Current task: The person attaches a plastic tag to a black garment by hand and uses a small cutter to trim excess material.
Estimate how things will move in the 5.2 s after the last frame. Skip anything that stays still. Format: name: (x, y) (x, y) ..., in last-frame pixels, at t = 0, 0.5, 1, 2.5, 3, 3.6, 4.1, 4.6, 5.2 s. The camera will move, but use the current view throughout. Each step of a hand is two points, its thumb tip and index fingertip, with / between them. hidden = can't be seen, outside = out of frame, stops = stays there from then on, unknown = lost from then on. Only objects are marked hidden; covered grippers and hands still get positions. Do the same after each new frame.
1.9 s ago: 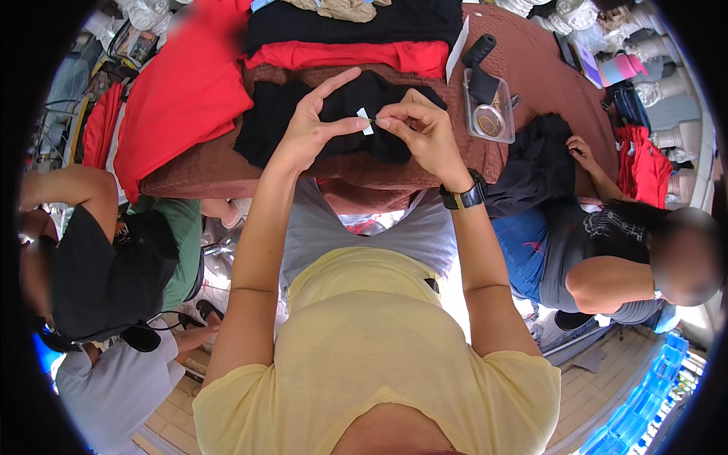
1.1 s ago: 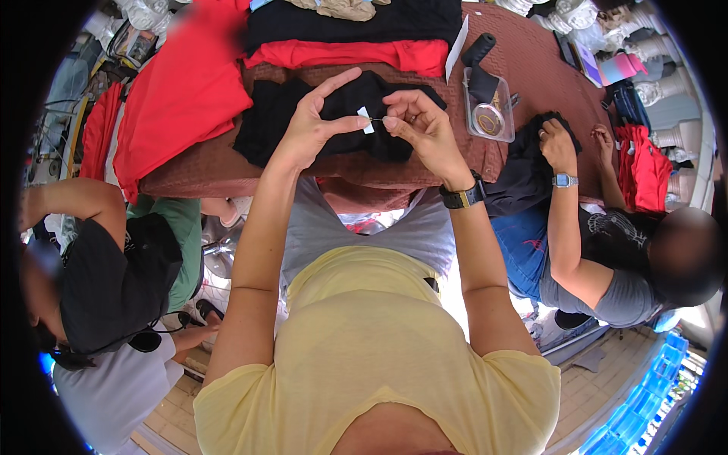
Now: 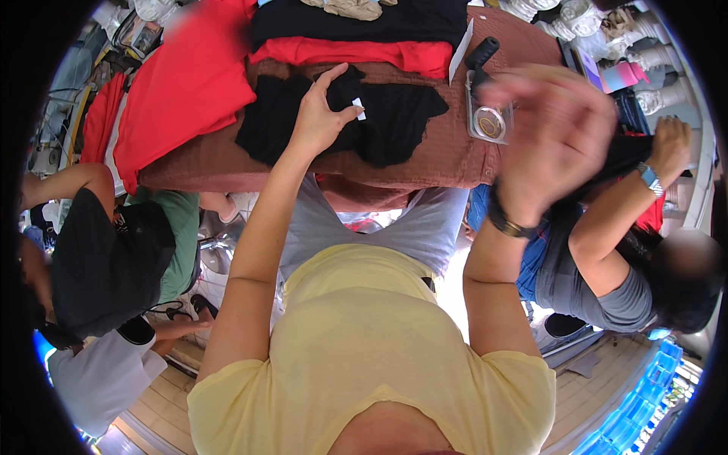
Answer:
small white tag: (358, 109) (364, 107) (370, 109) (354, 92) (337, 74) (344, 81) (338, 79) (343, 77) (348, 83)
sewing needle with thread: (374, 111) (376, 110) (378, 109) (411, 97) (384, 91) (356, 85) hidden hidden (358, 86)
left hand: (357, 110)/(345, 67) (365, 111)/(352, 65) (374, 114)/(363, 64) (355, 92)/(329, 54) (339, 74)/(297, 50) (346, 83)/(305, 52) (342, 77)/(300, 53) (346, 78)/(309, 55) (351, 87)/(310, 54)
right hand: (557, 86)/(564, 76) (657, 200)/(668, 186) (396, 120)/(387, 109) (414, 102)/(414, 100) (377, 110)/(385, 99) (365, 83)/(362, 90) (366, 122)/(363, 127) (374, 135)/(382, 121) (368, 91)/(369, 89)

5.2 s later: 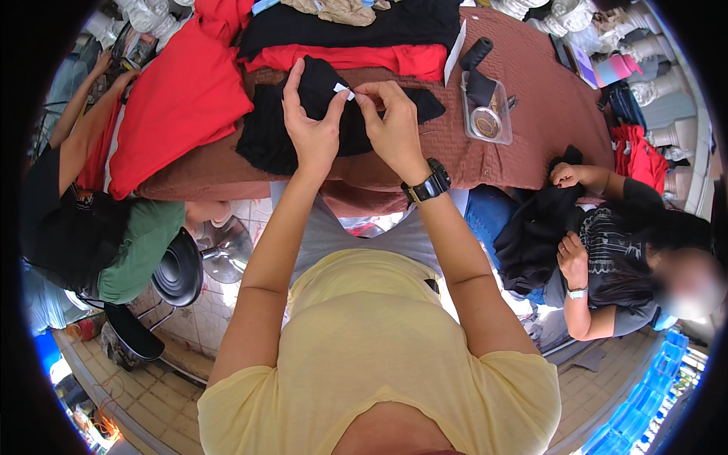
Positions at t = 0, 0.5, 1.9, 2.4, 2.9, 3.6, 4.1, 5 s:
small white tag: (344, 91) (349, 97) (359, 108) (360, 110) (362, 112) (360, 106) (357, 105) (354, 101)
sewing needle with thread: (354, 93) hidden (367, 112) (371, 114) (371, 121) (372, 129) (371, 127) (347, 144)
left hand: (347, 94)/(304, 63) (352, 99)/(318, 70) (361, 111)/(333, 74) (362, 113)/(335, 75) (365, 115)/(337, 74) (361, 109)/(327, 73) (358, 108)/(323, 74) (355, 107)/(334, 82)
right hand: (364, 98)/(364, 95) (370, 110)/(372, 110) (375, 114)/(392, 97) (379, 113)/(400, 98) (379, 120)/(394, 107) (383, 129)/(379, 122) (377, 130)/(372, 129) (352, 148)/(348, 147)

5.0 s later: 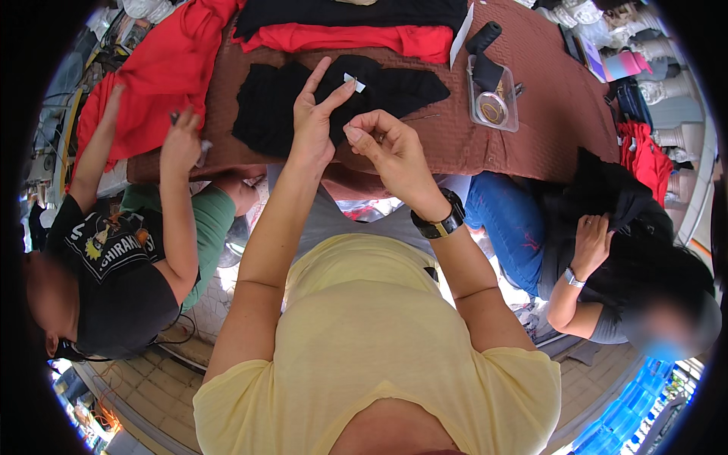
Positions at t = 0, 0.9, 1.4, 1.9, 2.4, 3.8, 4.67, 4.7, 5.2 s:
black garment: (336, 100) (327, 111) (320, 106) stops
small white tag: (354, 83) (359, 104) (361, 115) stops
sewing needle with thread: (346, 127) hidden hidden (357, 127) (359, 127) (359, 138) stops
left hand: (355, 89)/(334, 63) (302, 95)/(291, 78) (350, 118)/(348, 122) (346, 116)/(357, 118) (353, 126)/(363, 123) (355, 143)/(355, 141) stops
right hand: (351, 132)/(347, 130) (369, 104)/(367, 103) (373, 99)/(377, 92) (363, 130)/(373, 115) (364, 131)/(382, 112) (365, 140)/(386, 121) stops

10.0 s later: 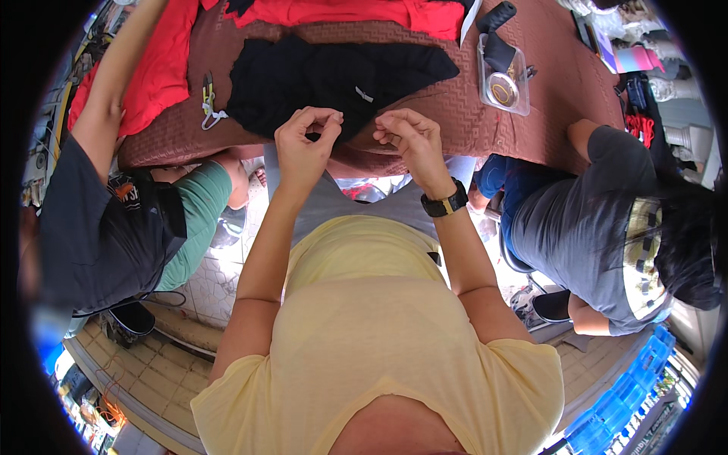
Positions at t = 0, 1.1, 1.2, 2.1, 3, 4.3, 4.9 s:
small white tag: (364, 93) (381, 99) (385, 100) (363, 82) (356, 79) (344, 80) (348, 74)
sewing needle with thread: (377, 118) (393, 95) (395, 94) (388, 82) (376, 95) (350, 133) (384, 98)
left hand: (335, 118)/(336, 114) (350, 107)/(351, 95) (364, 111)/(366, 107) (364, 86)/(349, 72) (356, 82)/(334, 75) (337, 81)/(334, 85) (340, 83)/(346, 74)
right hand: (387, 120)/(381, 119) (399, 99)/(392, 98) (401, 97)/(394, 96) (396, 86)/(387, 85) (385, 100)/(379, 97) (357, 133)/(352, 129) (389, 110)/(387, 100)

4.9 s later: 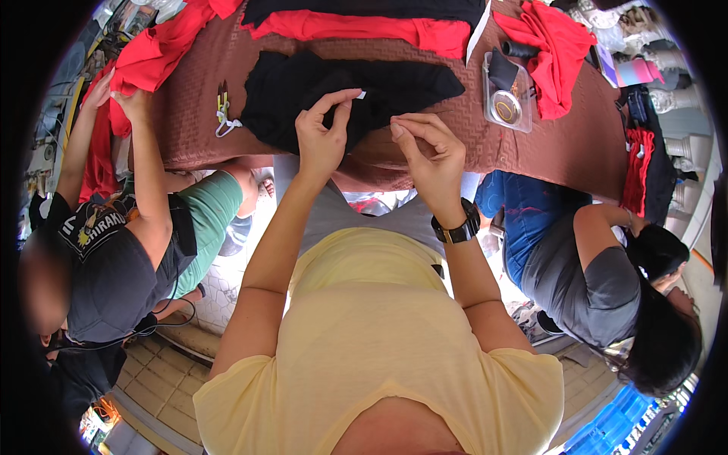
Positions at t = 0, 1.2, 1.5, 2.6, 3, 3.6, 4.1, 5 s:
small white tag: (359, 94) (358, 95) (365, 101) (326, 37) (322, 52) (337, 65) (365, 101) (360, 108)
sewing needle with thread: (392, 118) (377, 128) (379, 135) hidden hidden hidden hidden (373, 97)
left hand: (351, 101)/(357, 93) (359, 102)/(350, 97) (364, 105)/(349, 102) (325, 38)/(325, 24) (321, 52)/(322, 44) (334, 62)/(334, 52) (366, 101)/(361, 90) (352, 107)/(339, 104)
right hand: (397, 130)/(395, 120) (385, 128)/(381, 128) (387, 134)/(378, 134) (465, 176)/(450, 183) (629, 326)/(610, 312) (657, 341)/(658, 335) (416, 108)/(421, 105) (383, 103)/(379, 95)

